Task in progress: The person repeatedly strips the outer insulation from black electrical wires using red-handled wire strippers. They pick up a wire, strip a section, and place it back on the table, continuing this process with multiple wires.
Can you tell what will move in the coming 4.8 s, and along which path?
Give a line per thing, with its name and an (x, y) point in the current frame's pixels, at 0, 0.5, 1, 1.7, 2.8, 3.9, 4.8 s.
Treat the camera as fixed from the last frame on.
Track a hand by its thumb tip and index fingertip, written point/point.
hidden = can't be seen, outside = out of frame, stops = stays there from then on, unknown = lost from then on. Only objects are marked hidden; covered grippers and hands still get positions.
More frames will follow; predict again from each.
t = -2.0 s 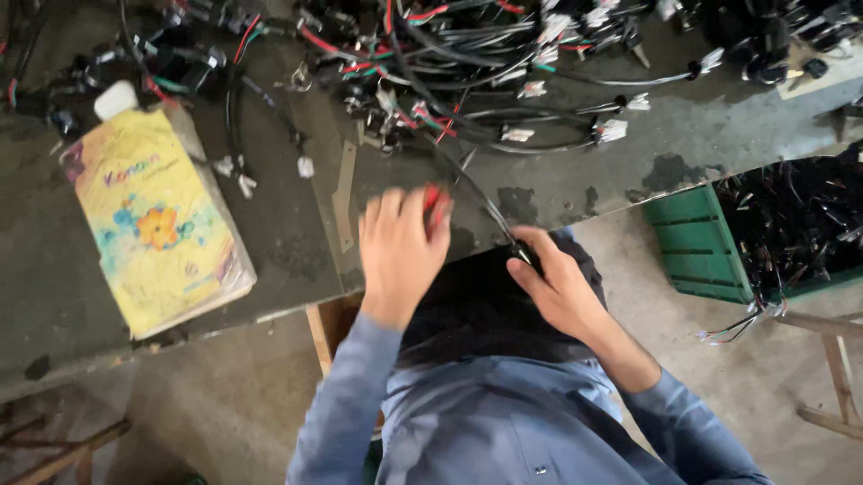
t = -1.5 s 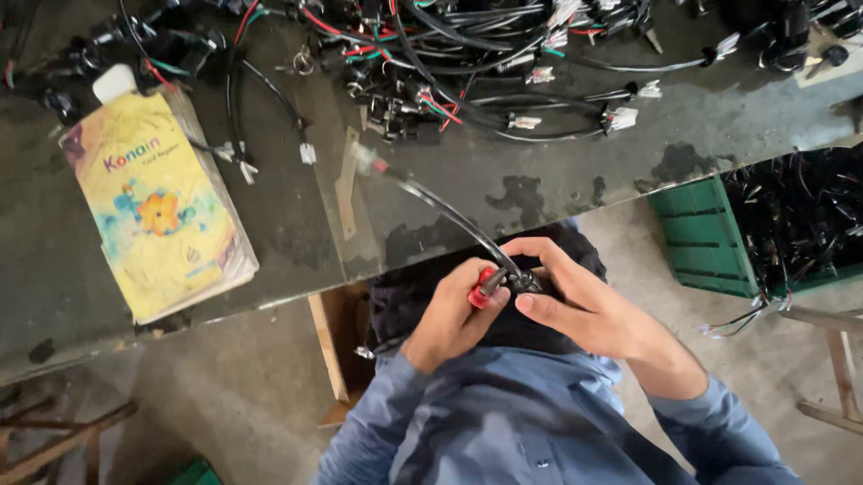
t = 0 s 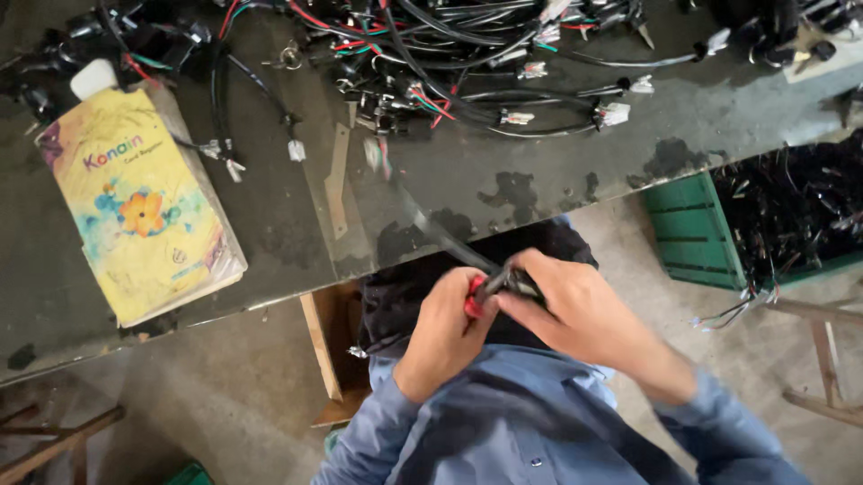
red-handled pliers: (480, 294) (470, 294) (483, 284) (472, 302) (421, 180) (421, 198) (421, 198)
black cable with ignition switch: (445, 238) (428, 223) (441, 213) (426, 226) (449, 206) hidden hidden
black cable with ignition switch: hidden hidden hidden hidden hidden (530, 281) (495, 241)
left hand: (497, 296)/(485, 272) (486, 305)/(469, 291) (497, 299)/(479, 290) (485, 309)/(471, 294) (438, 191)/(442, 154) (489, 308)/(494, 305) (473, 281)/(478, 291)
right hand: (503, 304)/(512, 275) (486, 290)/(502, 269) (500, 280)/(516, 264) (490, 296)/(503, 273) (481, 265)/(493, 225) (609, 217)/(546, 195) (473, 313)/(475, 287)

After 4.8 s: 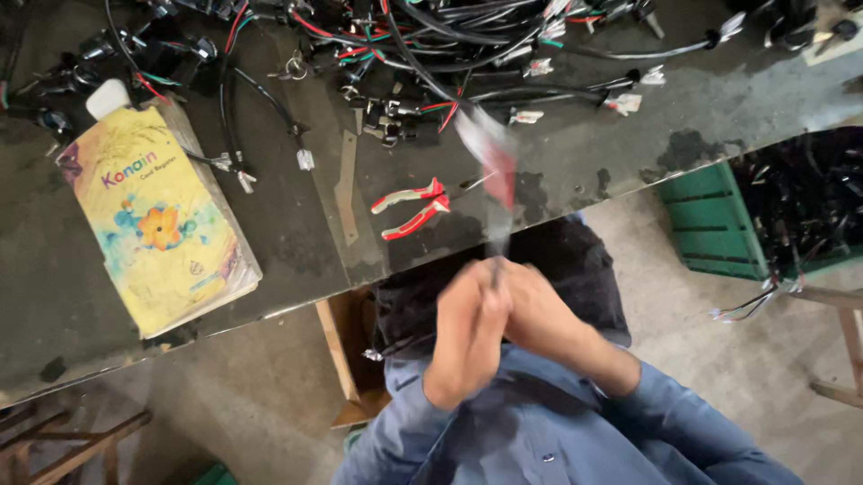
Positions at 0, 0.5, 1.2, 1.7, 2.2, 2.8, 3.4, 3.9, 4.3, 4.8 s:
red-handled pliers: (427, 202) (427, 202) (427, 202) (427, 202) (427, 202) (452, 287) (471, 303) (476, 299) (478, 294) (485, 305)
black cable with ignition switch: (498, 242) (359, 318) (396, 258) (383, 308) (399, 272) (489, 204) (438, 216) (443, 212) (439, 216) (425, 287)
left hand: (475, 284)/(481, 294) (405, 339)/(430, 332) (457, 299)/(446, 280) (477, 313)/(463, 276) (479, 312)/(483, 300) (467, 312)/(461, 292) (479, 314)/(470, 296) (488, 316)/(475, 302) (495, 309)/(482, 289) (489, 305)/(486, 282)
right hand: (479, 315)/(480, 289) (477, 320)/(469, 298) (480, 315)/(471, 279) (483, 317)/(478, 285) (490, 321)/(490, 312) (522, 285)/(514, 258) (500, 291)/(492, 260) (506, 286)/(507, 255) (509, 285)/(515, 256) (525, 352)/(516, 319)

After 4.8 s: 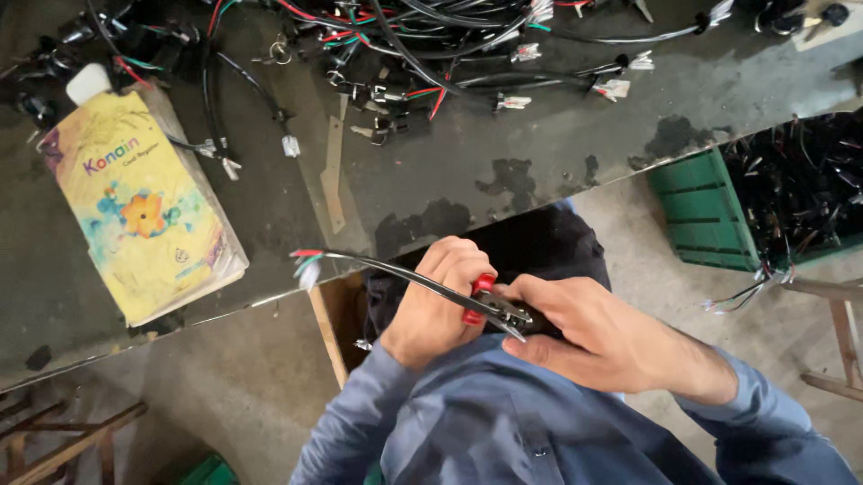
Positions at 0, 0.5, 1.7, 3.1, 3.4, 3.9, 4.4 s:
red-handled pliers: (481, 299) (446, 301) (432, 152) (432, 152) (432, 152) (432, 152) (468, 311)
black cable with ignition switch: (421, 280) (489, 168) hidden hidden hidden hidden hidden
black cable with ignition switch: hidden hidden (515, 257) (399, 226) (390, 246) (427, 219) (474, 185)
left hand: (486, 299)/(482, 276) (460, 300)/(442, 288) (481, 289)/(486, 295) (480, 292)/(460, 252) (472, 291)/(474, 272) (488, 288)/(476, 239) (479, 316)/(471, 304)
right hand: (522, 347)/(513, 314) (585, 229)/(586, 200) (532, 234)/(516, 232) (481, 294)/(483, 260) (475, 297)/(484, 274) (511, 295)/(497, 274) (524, 287)/(518, 254)

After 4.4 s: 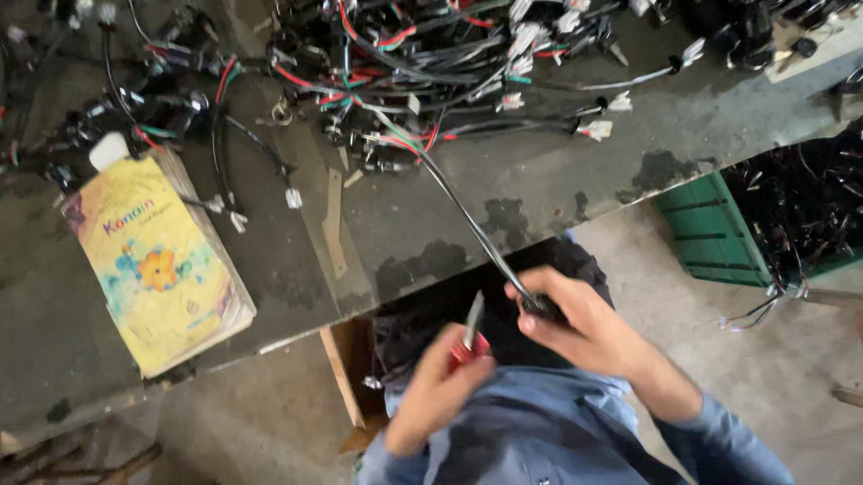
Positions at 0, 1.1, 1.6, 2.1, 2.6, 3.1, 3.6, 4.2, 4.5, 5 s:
red-handled pliers: (468, 344) (481, 329) (481, 334) (445, 285) (440, 180) stops
black cable with ignition switch: (469, 221) (432, 249) (430, 332) (691, 125) hidden hidden hidden hidden hidden hidden
black cable with ignition switch: hidden hidden hidden hidden (399, 8) (529, 303) (442, 281) (411, 273) (435, 266) (441, 260)
left hand: (482, 347)/(475, 335) (499, 337)/(482, 321) (489, 329)/(485, 304) (459, 288)/(441, 279) (343, 50)/(327, 38) (501, 338)/(506, 334) (435, 320)/(462, 332) (485, 320)/(471, 292) (481, 317)/(468, 288) (490, 322)/(478, 301)
right hand: (524, 316)/(516, 285) (507, 308)/(506, 278) (525, 371)/(512, 342) (667, 182)/(713, 159) (508, 339)/(507, 321) (521, 293)/(510, 295) (492, 359)/(488, 340) (493, 330)/(491, 311) (500, 340)/(495, 321) (497, 347)/(496, 323)

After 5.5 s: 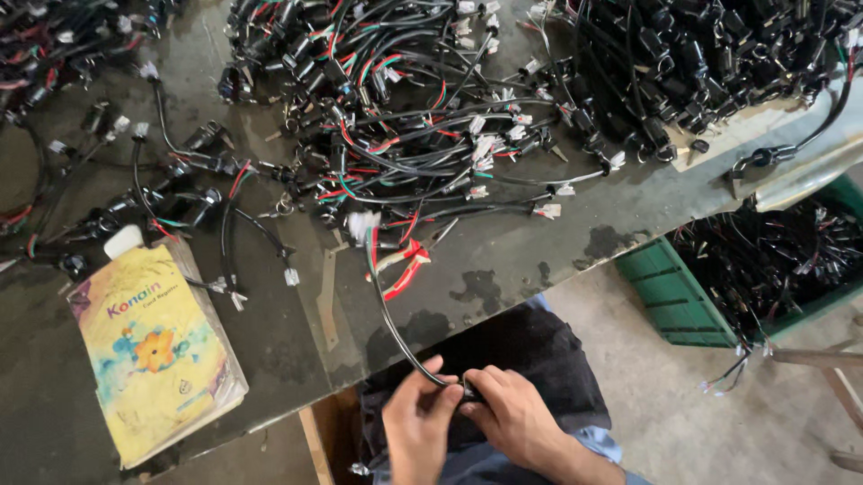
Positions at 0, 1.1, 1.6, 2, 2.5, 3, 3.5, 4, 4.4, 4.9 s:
red-handled pliers: (410, 259) (410, 259) (410, 259) (436, 285) (464, 391) (463, 371) (459, 370) (462, 383) (455, 405) (404, 267)
black cable with ignition switch: (398, 337) (392, 359) (416, 352) (460, 297) (437, 292) (441, 279) (423, 284) (398, 372) (407, 331) hidden
left hand: (452, 387)/(436, 363) (466, 397)/(466, 378) (479, 392)/(469, 360) (451, 310)/(413, 275) (478, 405)/(468, 381) (469, 381)/(457, 368) (473, 382)/(458, 370) (467, 385)/(460, 359) (471, 400)/(455, 387) (394, 205)/(388, 179)
right hand: (465, 406)/(465, 383) (467, 397)/(480, 383) (497, 390)/(490, 389) (479, 370)/(479, 347) (488, 382)/(480, 356) (487, 359)/(482, 335) (486, 351)/(482, 323) (493, 422)/(485, 397) (464, 385)/(472, 359) (462, 367)/(465, 344)

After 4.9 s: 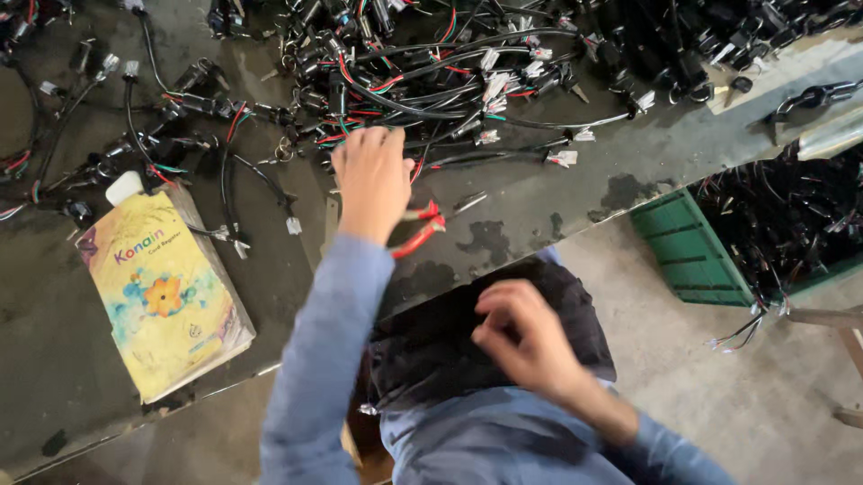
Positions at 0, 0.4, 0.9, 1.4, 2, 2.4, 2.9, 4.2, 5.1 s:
red-handled pliers: (426, 221) (426, 221) (426, 221) (426, 221) (426, 221) (426, 221) (426, 221) (422, 225) (461, 354)
black cable with ignition switch: (411, 139) (473, 241) (503, 299) (390, 299) (418, 313) (415, 299) (388, 305) (453, 237) (415, 278)
left hand: (409, 158)/(403, 128) (453, 310)/(456, 319) (478, 336)/(484, 354) (399, 326)/(423, 319) (449, 332)/(443, 318) (451, 339)/(429, 308) (462, 365)/(466, 340) (438, 250)/(408, 209) (472, 368)/(459, 352)
right hand: (478, 332)/(482, 309) (537, 280)/(517, 254) (562, 240)/(539, 248) (466, 350)/(462, 328) (466, 348)/(462, 317) (464, 352)/(461, 325) (470, 363)/(475, 345) (497, 309)/(500, 282) (481, 338)/(470, 310)

